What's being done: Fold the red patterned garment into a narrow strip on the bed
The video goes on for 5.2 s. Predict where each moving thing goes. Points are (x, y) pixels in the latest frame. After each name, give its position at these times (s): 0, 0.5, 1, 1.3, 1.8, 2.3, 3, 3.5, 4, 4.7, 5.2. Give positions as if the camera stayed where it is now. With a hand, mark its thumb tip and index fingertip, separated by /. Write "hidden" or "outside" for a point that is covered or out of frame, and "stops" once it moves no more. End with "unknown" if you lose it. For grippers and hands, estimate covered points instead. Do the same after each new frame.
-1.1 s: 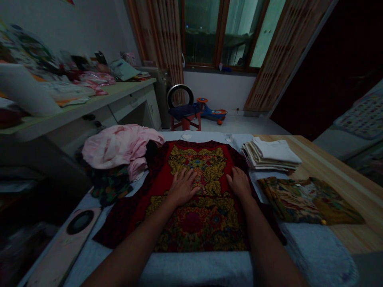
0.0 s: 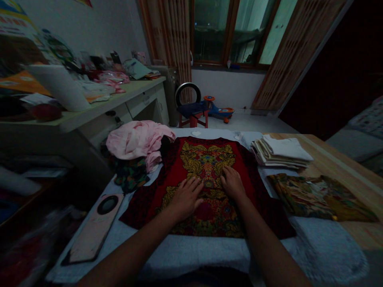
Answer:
left hand: (203, 200)/(206, 185) (200, 203)/(202, 185) (199, 202)/(201, 185) (183, 188)/(186, 183) (179, 191)/(176, 190) (177, 186)/(176, 186) (183, 202)/(186, 190) (176, 208)/(177, 190) (169, 204)/(171, 188) (180, 213)/(184, 194) (181, 212)/(184, 193)
right hand: (222, 176)/(221, 169) (244, 168)/(239, 165) (240, 182)/(239, 184) (245, 194)/(245, 193) (246, 194)/(244, 195) (247, 193)/(246, 193) (238, 197)/(236, 196) (233, 200)/(231, 197) (237, 201)/(233, 196) (232, 203)/(230, 190) (234, 199)/(231, 188)

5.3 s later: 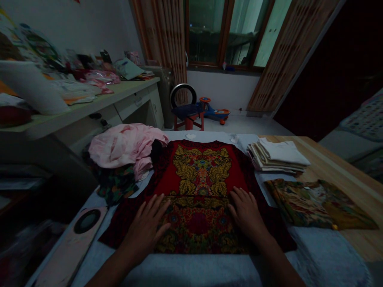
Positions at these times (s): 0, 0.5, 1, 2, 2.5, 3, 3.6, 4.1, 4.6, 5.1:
left hand: (169, 223)/(172, 202) (183, 203)/(187, 188) (191, 198)/(193, 183) (196, 162)/(191, 154) (195, 162)/(194, 155) (196, 157)/(194, 153) (198, 148)/(190, 142) (197, 147)/(190, 142) (195, 147)/(191, 143) (192, 147)/(188, 142)
right hand: (230, 204)/(228, 193) (218, 181)/(216, 183) (210, 163)/(209, 163) (206, 163)/(209, 155) (208, 152)/(209, 149) (206, 153)/(210, 147) (206, 152)/(208, 147) (206, 149)/(209, 143) (213, 147)/(214, 143) (215, 147)/(220, 143)

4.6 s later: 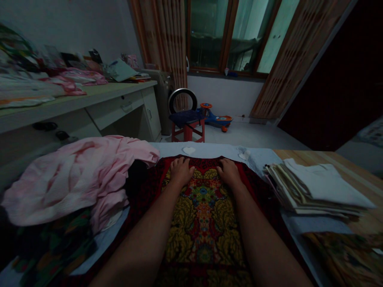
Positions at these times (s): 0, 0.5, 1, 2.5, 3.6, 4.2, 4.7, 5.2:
left hand: (193, 167)/(189, 160) (190, 167)/(184, 158) (196, 169)/(194, 161) (194, 167)/(191, 159) (202, 170)/(198, 162) (200, 168)/(190, 159) unknown
right hand: (218, 167)/(219, 161) (221, 166)/(227, 160) (211, 169)/(212, 162) (201, 174)/(198, 167) (207, 169)/(204, 165) (210, 169)/(215, 160) (216, 168)/(220, 161) (217, 169)/(221, 164)

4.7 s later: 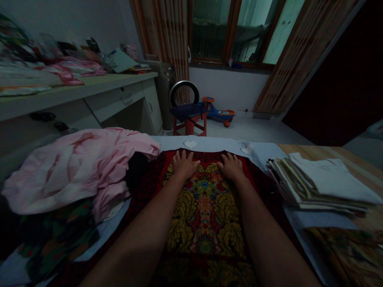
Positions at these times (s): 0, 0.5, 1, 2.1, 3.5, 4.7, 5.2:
right hand: (218, 162)/(222, 155) (219, 163)/(223, 158) (219, 163)/(223, 155) (226, 167)/(228, 160) (217, 177)/(222, 167) (225, 175)/(229, 166) (214, 190)/(213, 181)

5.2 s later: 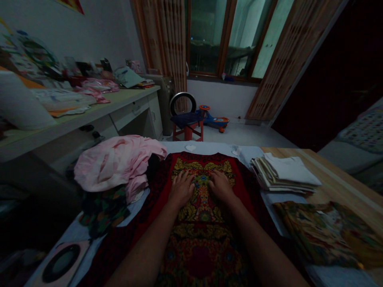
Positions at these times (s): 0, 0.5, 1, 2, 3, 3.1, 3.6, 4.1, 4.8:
left hand: (193, 184)/(194, 176) (182, 181)/(183, 174) (188, 183)/(180, 172) (199, 180)/(198, 172) (199, 170)/(199, 164) (198, 167)/(197, 162) (196, 169)/(196, 160) (194, 181)/(196, 176) (195, 206)/(195, 194)
right hand: (210, 181)/(209, 175) (215, 185)/(218, 175) (222, 182)/(226, 175) (206, 179)/(207, 172) (205, 170)/(205, 164) (207, 170)/(208, 164) (219, 170)/(219, 163) (223, 179)/(225, 171) (229, 189)/(232, 180)

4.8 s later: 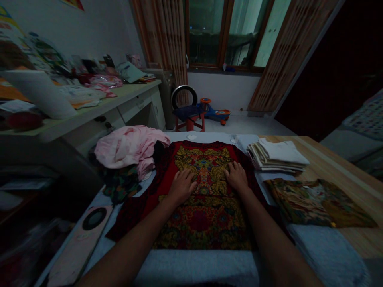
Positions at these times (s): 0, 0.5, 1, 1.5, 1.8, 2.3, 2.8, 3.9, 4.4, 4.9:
left hand: (196, 183)/(196, 174) (192, 196)/(193, 183) (175, 195)/(176, 183) (170, 194)/(173, 184) (168, 192)/(173, 184) (174, 196)/(179, 188) (171, 196)/(178, 188) (196, 216)/(203, 198) (194, 210)/(198, 192) (182, 196)/(184, 186)
right hand: (225, 171)/(229, 164) (216, 188)/(216, 178) (229, 186)/(229, 178) (207, 187)/(205, 177) (221, 181)/(220, 173) (225, 179)/(225, 171) (226, 178)/(227, 171) (227, 179)/(227, 171) (233, 177)/(229, 171) (228, 179)/(225, 173)

